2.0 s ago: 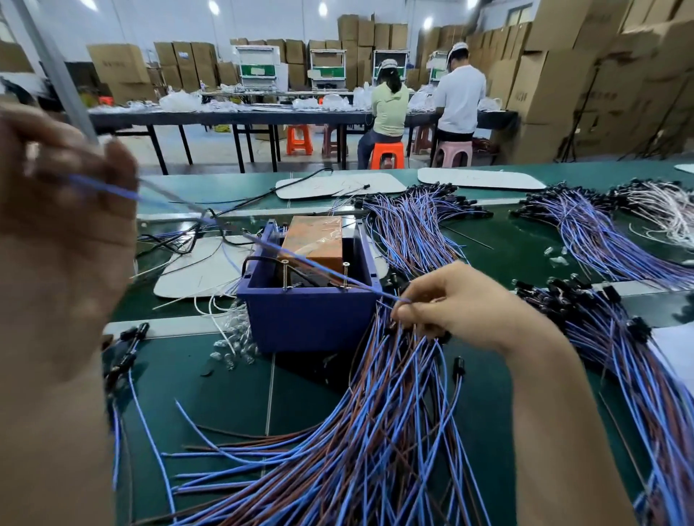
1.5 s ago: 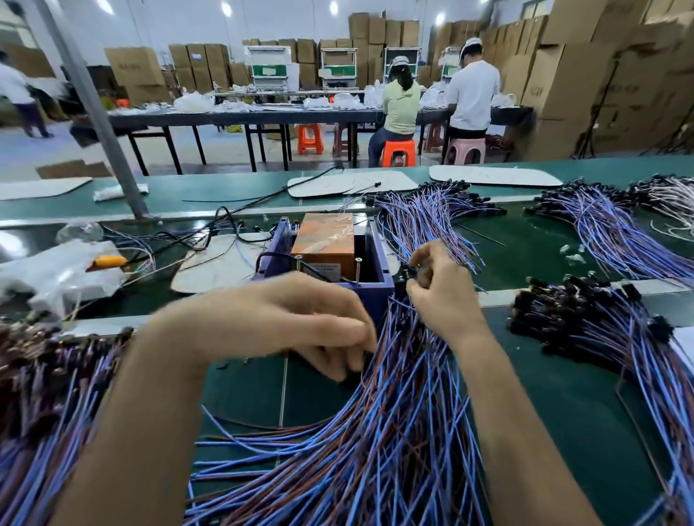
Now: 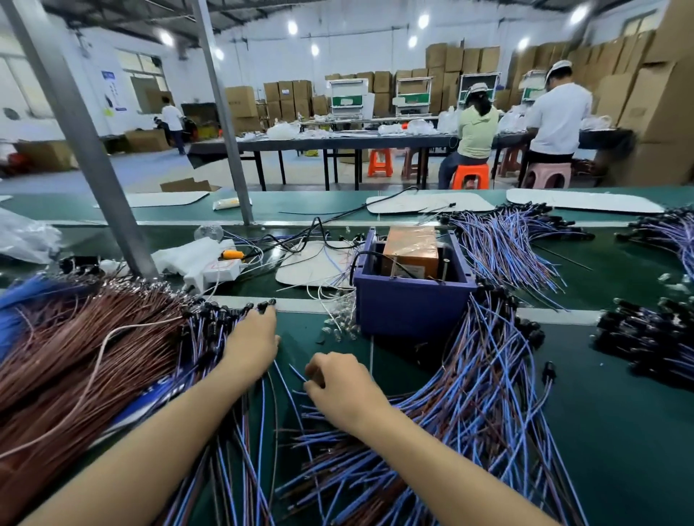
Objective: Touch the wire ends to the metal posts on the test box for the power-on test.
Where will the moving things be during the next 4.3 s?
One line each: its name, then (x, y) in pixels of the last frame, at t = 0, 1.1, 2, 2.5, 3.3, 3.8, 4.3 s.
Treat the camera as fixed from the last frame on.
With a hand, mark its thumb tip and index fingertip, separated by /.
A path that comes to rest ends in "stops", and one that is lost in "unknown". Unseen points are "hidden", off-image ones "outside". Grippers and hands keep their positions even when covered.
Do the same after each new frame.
blue and brown wire pair with black socket: (278, 371) (413, 367) (443, 344) (462, 251) (407, 378) (407, 375) (408, 366)
left hand: (277, 333)/(268, 315) (428, 468)/(445, 479) (435, 259)/(454, 253) (437, 157)/(463, 155) (422, 319)/(441, 317) (389, 288)/(400, 286) (379, 271)/(384, 277)
right hand: (307, 377)/(307, 371) (395, 265)/(377, 266) (430, 281)/(427, 278) (526, 145)/(530, 138) (487, 302)/(478, 311) (476, 286)/(462, 284) (464, 273)/(454, 275)

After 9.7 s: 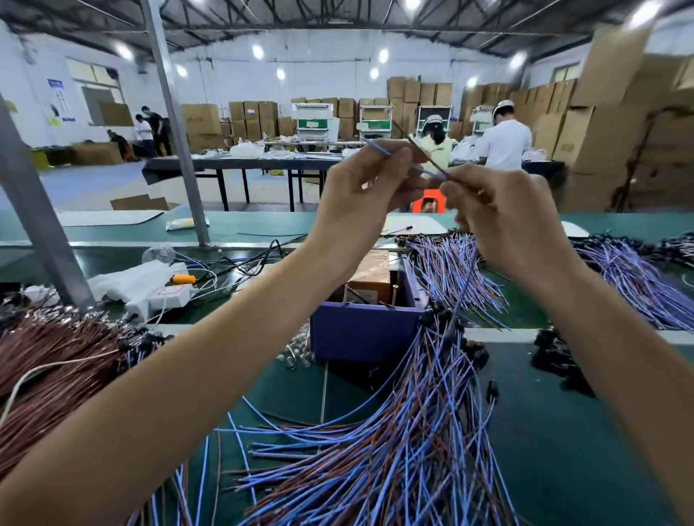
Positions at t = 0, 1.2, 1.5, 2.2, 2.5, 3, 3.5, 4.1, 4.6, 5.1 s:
blue and brown wire pair with black socket: (466, 266) (377, 336) (378, 333) (379, 337) (355, 414) hidden hidden hidden hidden hidden
left hand: (403, 161)/(420, 155) (339, 295)/(358, 322) (331, 295)/(342, 322) (334, 300)/(342, 318) (310, 416)/(331, 431) (211, 396)/(212, 383) (209, 339)/(214, 333) unknown
right hand: (445, 181)/(432, 175) (421, 302)/(413, 320) (426, 302)/(416, 319) (420, 315)/(408, 333) (358, 403)/(367, 432) (338, 414)/(336, 432) (324, 412)/(321, 416) unknown

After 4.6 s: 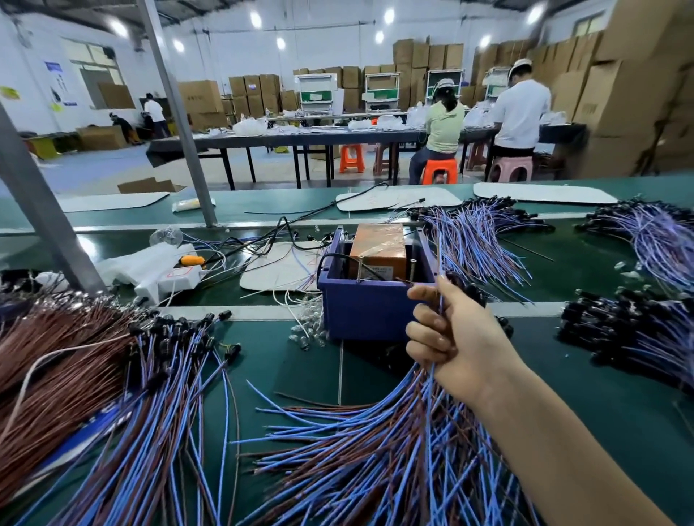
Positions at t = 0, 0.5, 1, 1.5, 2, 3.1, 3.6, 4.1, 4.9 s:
blue and brown wire pair with black socket: hidden hidden (442, 198) (399, 338) (412, 354) (391, 330) (390, 327) stops

